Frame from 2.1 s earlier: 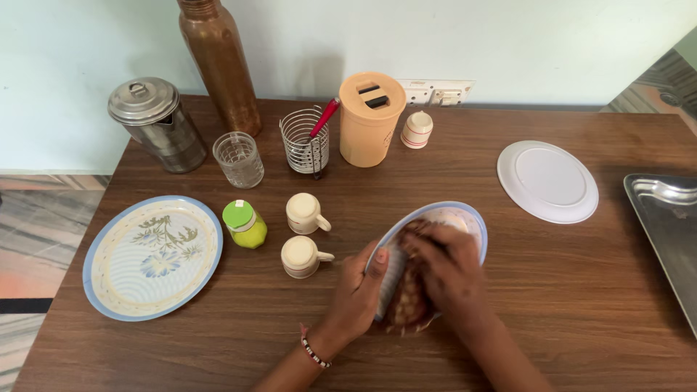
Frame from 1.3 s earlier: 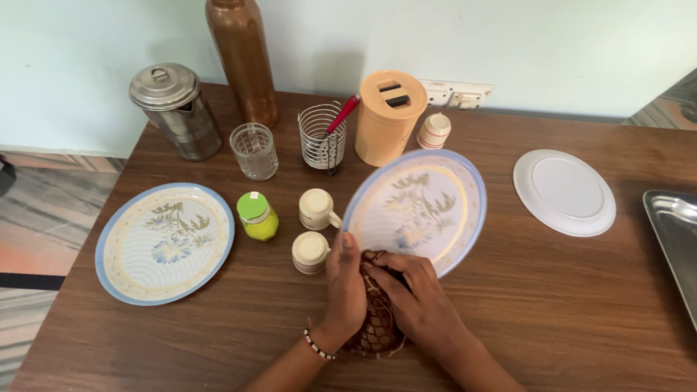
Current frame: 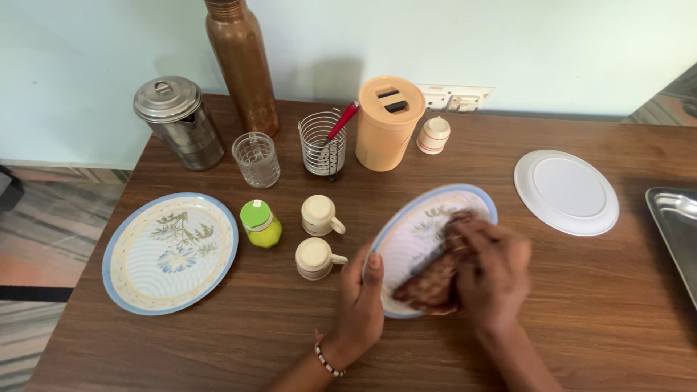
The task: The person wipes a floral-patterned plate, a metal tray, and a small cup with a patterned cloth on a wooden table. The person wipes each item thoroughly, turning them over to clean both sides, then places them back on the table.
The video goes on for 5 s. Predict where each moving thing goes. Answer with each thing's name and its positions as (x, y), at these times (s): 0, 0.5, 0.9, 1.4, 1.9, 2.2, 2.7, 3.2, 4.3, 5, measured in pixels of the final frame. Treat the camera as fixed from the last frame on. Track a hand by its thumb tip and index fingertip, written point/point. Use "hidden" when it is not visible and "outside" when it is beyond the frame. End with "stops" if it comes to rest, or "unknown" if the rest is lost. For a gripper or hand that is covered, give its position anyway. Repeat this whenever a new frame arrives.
blue-rimmed floral plate: (429, 248) (438, 271) (389, 202) (425, 247) (433, 242) (415, 243) (391, 215) (422, 225) (420, 243) (398, 208)
brown patterned cloth: (438, 274) (470, 275) (416, 287) (470, 251) (390, 295) (441, 252) (387, 296) (377, 298) (379, 306) (386, 289)
left hand: (374, 255)/(398, 249) (401, 285)/(417, 259) (343, 244)/(366, 232) (389, 240)/(405, 241) (373, 241)/(400, 250) (359, 249)/(389, 243) (320, 241)/(347, 235) (345, 246)/(379, 244) (353, 245)/(386, 248) (352, 179)/(387, 201)
right hand: (467, 246)/(461, 224) (495, 231)/(504, 217) (424, 246)/(420, 257) (485, 224)/(501, 213) (395, 290)/(384, 252) (456, 239)/(452, 204) (398, 279)/(384, 260) (388, 289)/(377, 268) (388, 311)/(380, 286) (412, 273)/(402, 258)

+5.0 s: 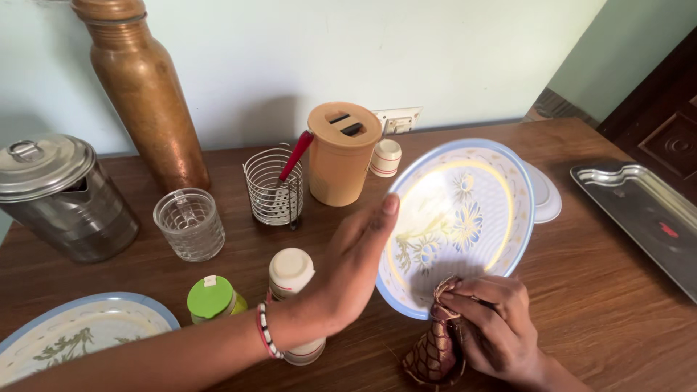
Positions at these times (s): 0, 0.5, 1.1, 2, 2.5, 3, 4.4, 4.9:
blue-rimmed floral plate: (454, 228) (499, 250) (529, 290) (475, 284) (502, 236) (591, 273) (558, 194) (532, 291)
brown patterned cloth: (438, 343) (477, 344) (513, 281) (482, 350) (525, 324) (590, 271) (574, 236) (583, 264)
left hand: (388, 201)/(423, 224) (431, 219)/(459, 216) (490, 279)/(496, 245) (413, 287)/(446, 263) (441, 254)/(446, 208) (603, 292)/(592, 264) (525, 225)/(504, 178) (545, 258)/(523, 238)
right hand: (458, 311)/(450, 295) (481, 310)/(477, 293) (510, 252)/(505, 226) (471, 329)/(452, 307) (514, 304)/(500, 281) (589, 262)/(605, 226) (604, 201)/(569, 195) (582, 242)/(564, 238)

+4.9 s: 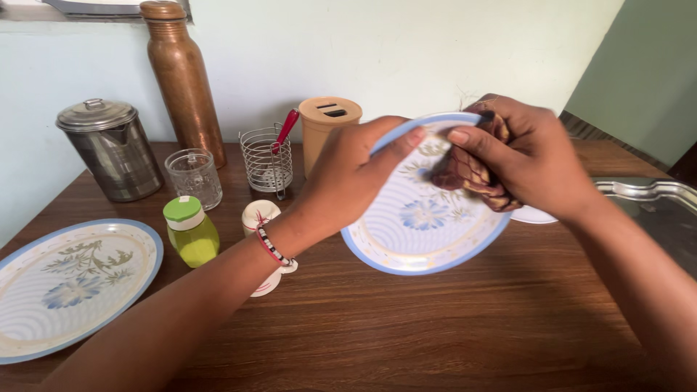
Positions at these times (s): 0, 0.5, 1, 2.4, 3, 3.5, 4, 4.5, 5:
blue-rimmed floral plate: (427, 194) (409, 154) (414, 184) (431, 222) (440, 300) (422, 265) (438, 244) (432, 221) (404, 199)
brown patterned cloth: (475, 166) (474, 172) (470, 168) (487, 191) (480, 249) (498, 264) (464, 218) (454, 171) (414, 245)
left hand: (416, 140)/(419, 144) (365, 93)/(369, 93) (401, 114)/(398, 125) (400, 142)/(405, 173) (417, 206)/(412, 248) (356, 220)/(389, 248) (391, 208)/(414, 220) (385, 187)/(408, 204) (352, 182)/(381, 194)
right hand: (460, 133)/(460, 146) (465, 127)/(460, 140) (459, 124)/(450, 139) (453, 157)/(456, 185) (436, 213)/(439, 232) (481, 216)/(472, 233) (452, 191)/(463, 156) (419, 245)/(410, 193) (434, 301)/(394, 267)

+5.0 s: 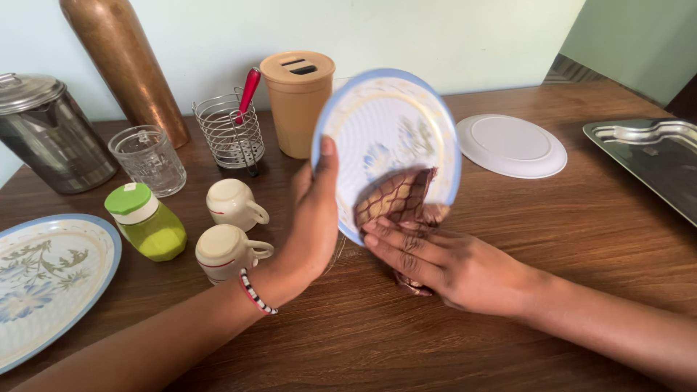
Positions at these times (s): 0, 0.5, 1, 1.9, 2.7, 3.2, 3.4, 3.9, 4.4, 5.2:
blue-rimmed floral plate: (387, 159) (389, 164) (408, 184) (406, 148) (405, 181) (423, 205) (435, 272) (433, 252) (385, 152) (409, 147)
brown patterned cloth: (401, 209) (458, 187) (487, 208) (449, 220) (461, 218) (495, 220) (506, 262) (479, 234) (467, 197) (431, 280)
left hand: (323, 142)/(361, 155) (332, 150)/(368, 162) (359, 155)/(367, 184) (332, 128)/(365, 148) (350, 132)/(370, 137) (384, 163)/(384, 157) (412, 197)/(411, 219) (404, 186)/(416, 207) (324, 107)/(359, 124) (350, 130)/(369, 135)
right hand: (425, 267)/(380, 236) (470, 187)/(441, 142) (543, 134)/(521, 115) (465, 164)/(447, 183) (464, 151)/(464, 182) (477, 151)/(468, 172) (455, 189)/(462, 211) (479, 192)/(453, 150) (474, 195)/(432, 148) (447, 200)/(443, 161)

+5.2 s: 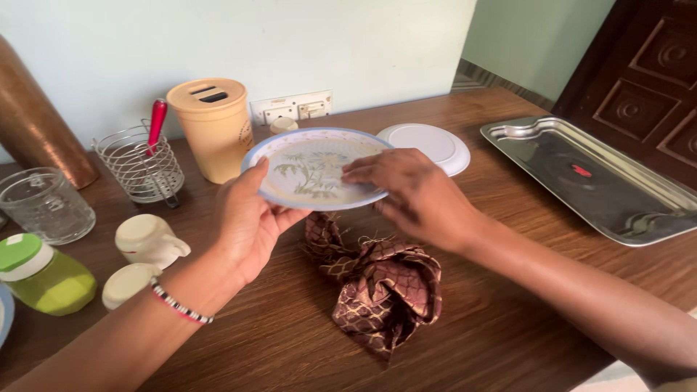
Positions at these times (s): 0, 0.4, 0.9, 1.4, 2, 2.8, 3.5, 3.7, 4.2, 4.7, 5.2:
blue-rimmed floral plate: (320, 168) (410, 86) (443, 87) (474, 91) (473, 99) (436, 114) (431, 118) stops
blue-rimmed floral plate: (423, 149) (423, 149) (423, 149) (423, 149) (423, 149) (394, 152) (392, 159) (388, 166) (376, 141) (335, 181) (320, 175)
brown patterned cloth: (381, 289) (381, 289) (381, 289) (381, 289) (381, 289) (381, 289) (381, 289) (381, 289) (381, 289) (381, 289) (396, 256)
left hand: (262, 158)/(286, 160) (366, 108)/(350, 119) (387, 122)/(380, 117) (410, 160)/(403, 142) (410, 159)/(401, 142) (407, 158)/(379, 151) (383, 158)/(343, 144) (380, 171)/(339, 152) (361, 145)/(327, 154) (272, 177)/(302, 169) (261, 176)/(283, 168)
right hand: (360, 212)/(350, 177) (440, 70)/(434, 67) (482, 71)/(474, 81) (505, 89)/(506, 90) (507, 106)/(511, 108) (472, 118)/(471, 121) (425, 144)/(448, 153) (418, 143)/(442, 160) (401, 116)/(397, 113) (373, 260)/(355, 215) (401, 269)/(361, 259)

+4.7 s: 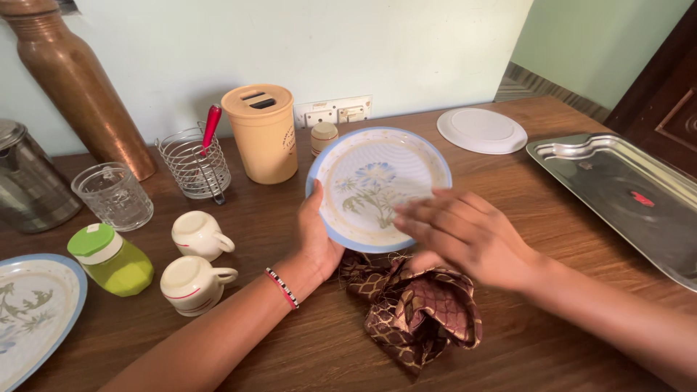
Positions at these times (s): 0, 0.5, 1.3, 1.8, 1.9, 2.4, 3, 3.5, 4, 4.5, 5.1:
blue-rimmed floral plate: (379, 189) (366, 182) (380, 190) (400, 204) (402, 204) (358, 170) (411, 230) (371, 144) (381, 152) (389, 252) (374, 181)
brown patterned cloth: (417, 308) (430, 267) (404, 174) (400, 208) (404, 180) (370, 260) (394, 203) (428, 183) (446, 181) (434, 189) (443, 188)
left hand: (316, 180)/(344, 174) (306, 178)/(326, 171) (322, 182)/(350, 178) (338, 189)/(373, 189) (341, 187)/(370, 185) (290, 158)/(313, 146) (384, 207)/(394, 198) (308, 136)/(319, 99) (347, 157)/(345, 144) (382, 180)/(373, 203) (322, 141)/(322, 180)
right hand: (414, 272)/(399, 225) (443, 284)/(404, 270) (402, 191)/(393, 149) (376, 216)/(360, 188) (390, 194)/(379, 160) (379, 251)/(358, 223) (405, 184)/(406, 155) (416, 155)/(409, 173) (431, 147)/(421, 146) (408, 189)/(405, 189) (426, 163)/(416, 173)

